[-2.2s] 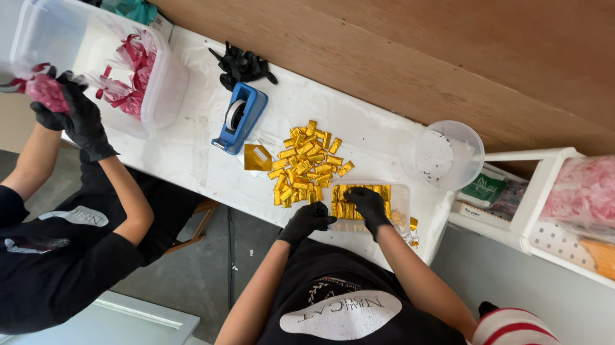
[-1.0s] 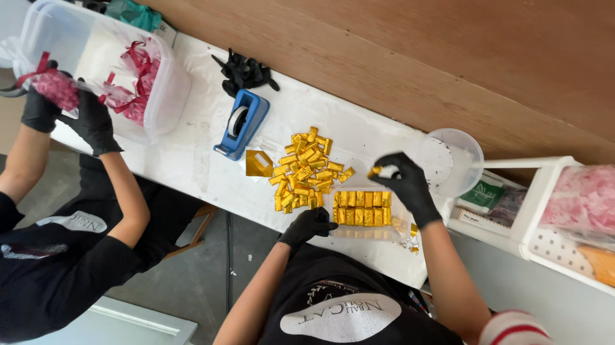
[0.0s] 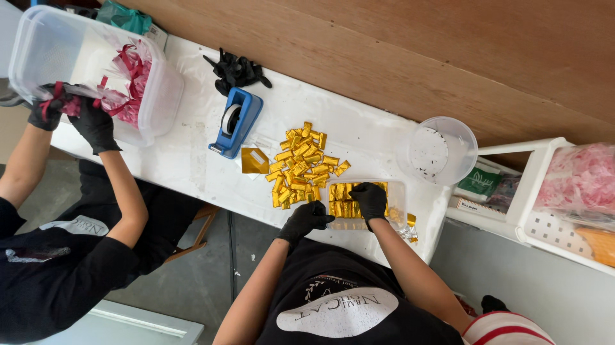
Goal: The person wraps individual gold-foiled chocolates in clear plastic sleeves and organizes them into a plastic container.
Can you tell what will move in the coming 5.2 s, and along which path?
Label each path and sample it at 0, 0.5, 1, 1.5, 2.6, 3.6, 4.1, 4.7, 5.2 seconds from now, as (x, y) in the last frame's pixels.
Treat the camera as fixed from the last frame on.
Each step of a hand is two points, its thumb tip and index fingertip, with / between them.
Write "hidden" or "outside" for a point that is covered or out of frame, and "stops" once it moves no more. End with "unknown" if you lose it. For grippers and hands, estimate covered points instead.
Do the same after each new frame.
gold-foiled chocolate: hidden (330, 157) (328, 160) (346, 142) (365, 186) stops
gold-foiled chocolate: hidden hidden hidden hidden hidden (319, 133) (365, 131) (373, 189) (373, 189)
right hand: (348, 194)/(352, 192) (359, 178)/(362, 172) (335, 164)/(330, 153) (344, 154)/(348, 142) (358, 192)/(363, 190) (336, 146)/(329, 136) (361, 143)/(364, 125) (369, 191)/(374, 186) (367, 190)/(374, 188)

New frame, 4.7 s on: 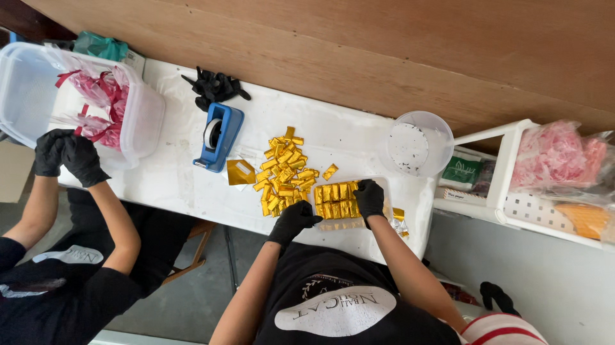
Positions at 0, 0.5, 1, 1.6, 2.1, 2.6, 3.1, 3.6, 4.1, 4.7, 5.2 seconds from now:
gold-foiled chocolate: hidden hidden hidden (278, 144) (300, 131) (370, 184) stops
gold-foiled chocolate: (289, 132) (289, 132) (289, 132) (289, 132) (289, 132) (289, 132) (289, 132) (289, 132) (288, 129) (306, 125) (376, 189)
right hand: (353, 191)/(358, 187) (352, 191)/(359, 188) (355, 191)/(364, 190) (284, 157)/(277, 148) (300, 143)/(304, 133) (368, 197)/(368, 183) (368, 187)/(371, 179) (364, 185)/(367, 180) (293, 128)/(282, 121) (308, 133)/(306, 112) (377, 193)/(379, 182)

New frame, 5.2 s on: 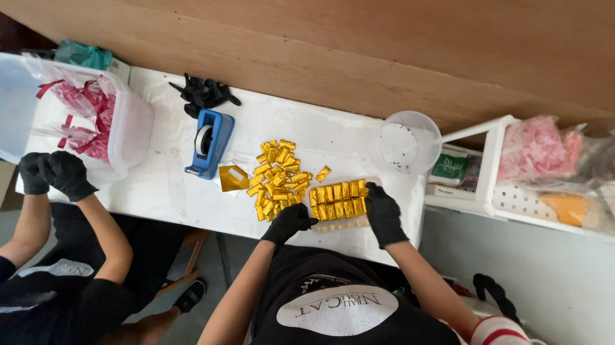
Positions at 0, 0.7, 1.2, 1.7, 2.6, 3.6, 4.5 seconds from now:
left hand: (319, 223)/(308, 219) (319, 224)/(307, 220) (364, 211)/(357, 206) (365, 191)/(355, 194) (365, 189)/(358, 190) (360, 194)/(357, 194) (281, 216)/(283, 210)
right hand: (368, 195)/(369, 184) (360, 192)/(364, 181) (406, 202)/(409, 195) (415, 223)/(418, 218) (414, 220)/(414, 213) (416, 220)/(415, 214) (293, 181)/(287, 171)

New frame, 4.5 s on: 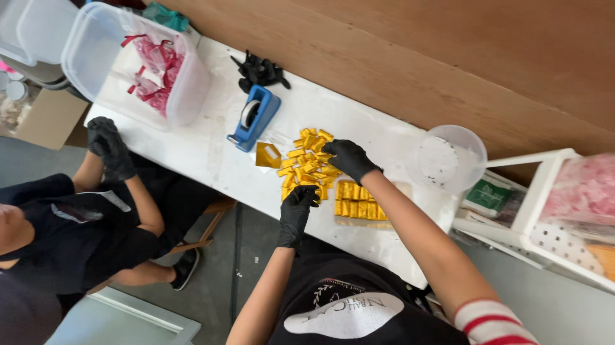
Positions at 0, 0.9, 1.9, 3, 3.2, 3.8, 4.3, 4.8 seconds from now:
gold-foiled chocolate: (325, 155) (367, 157) (341, 199) hidden hidden hidden hidden hidden
gold-foiled chocolate: hidden hidden hidden (337, 159) (350, 171) (382, 193) (406, 210) (399, 204)
left hand: (314, 192)/(316, 188) (319, 194)/(318, 193) (309, 189)/(305, 187) (340, 167)/(334, 154) (353, 181)/(352, 168) (387, 202)/(385, 193) (416, 218)/(414, 211) (407, 208)/(408, 208)
right hand: (331, 162)/(326, 151) (361, 167)/(369, 156) (339, 202)/(343, 200) (345, 169)/(347, 145) (353, 178)/(357, 159) (393, 190)/(394, 189) (414, 196)/(415, 194) (406, 195)/(403, 200)

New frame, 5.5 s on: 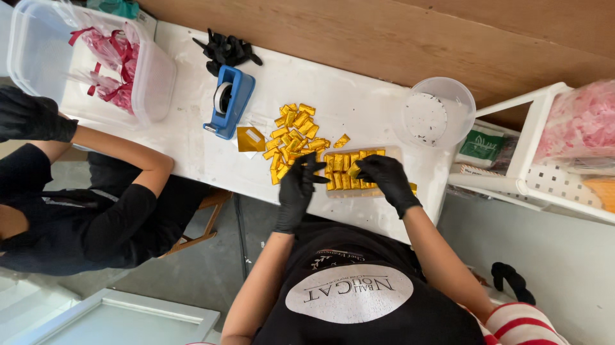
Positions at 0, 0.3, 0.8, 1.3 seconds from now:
gold-foiled chocolate: (354, 170) (339, 179) (336, 180) (329, 177)
left hand: (311, 158)/(314, 156) (278, 159)/(281, 159) (271, 164)/(274, 162) (260, 166)/(265, 163)
right hand: (356, 162)/(362, 162) (335, 178)/(341, 175) (339, 181)/(343, 178) (304, 141)/(304, 133)

